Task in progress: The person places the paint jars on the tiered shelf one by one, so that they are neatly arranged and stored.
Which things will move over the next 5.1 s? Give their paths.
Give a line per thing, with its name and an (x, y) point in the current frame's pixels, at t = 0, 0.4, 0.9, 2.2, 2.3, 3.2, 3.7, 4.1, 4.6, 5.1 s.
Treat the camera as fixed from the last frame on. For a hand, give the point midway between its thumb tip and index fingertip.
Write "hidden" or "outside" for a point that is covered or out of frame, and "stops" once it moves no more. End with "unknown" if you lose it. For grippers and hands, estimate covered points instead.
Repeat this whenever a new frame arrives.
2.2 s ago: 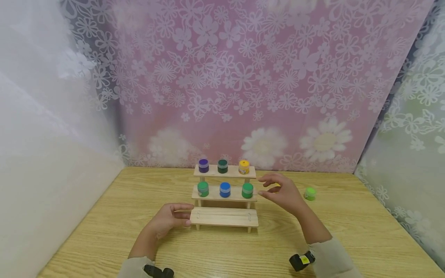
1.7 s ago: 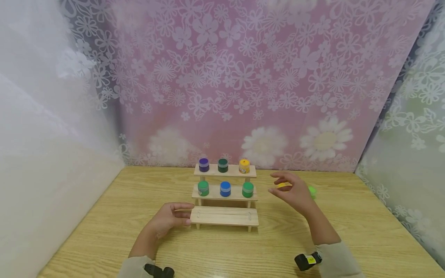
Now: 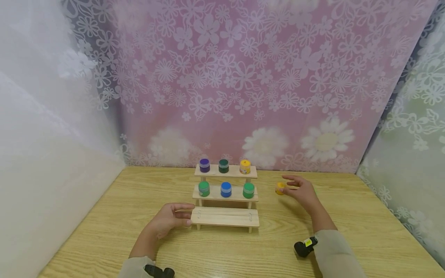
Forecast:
yellow paint jar: (280, 188) (281, 188) (280, 188) (280, 186) (280, 186) (272, 191) (263, 194) (254, 197) (242, 201) (229, 209)
right hand: (285, 182) (283, 183) (284, 184) (284, 183) (284, 183) (276, 189) (267, 193) (259, 195) (246, 199) (233, 207)

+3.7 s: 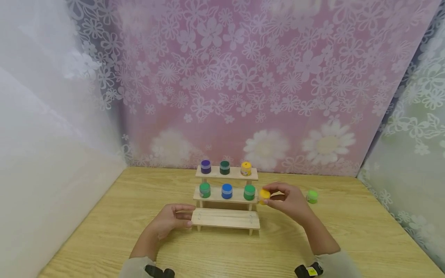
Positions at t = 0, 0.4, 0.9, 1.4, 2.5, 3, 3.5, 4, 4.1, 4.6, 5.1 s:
yellow paint jar: (264, 196) (255, 198) (243, 202) (230, 210) (215, 215) stops
right hand: (267, 195) (259, 196) (246, 200) (234, 209) (219, 214) (224, 210) (235, 207) (243, 202) (245, 201) (258, 193) (278, 184)

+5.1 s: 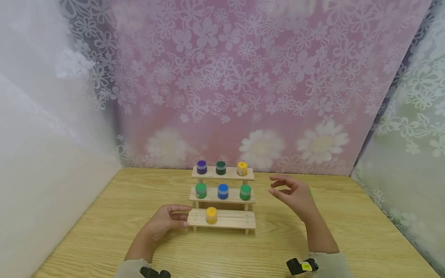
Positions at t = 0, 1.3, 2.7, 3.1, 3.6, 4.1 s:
right hand: (274, 184) (308, 178) (313, 193) (311, 193) (309, 192) (308, 189)

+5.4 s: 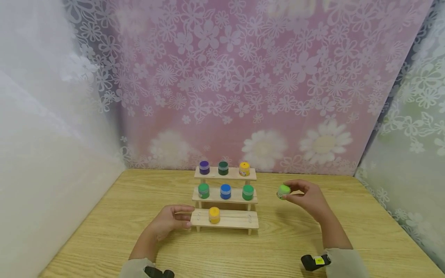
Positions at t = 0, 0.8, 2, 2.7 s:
lime green paint jar: (283, 192) (269, 199) (243, 215) (238, 216)
right hand: (287, 190) (273, 197) (247, 213) (241, 215)

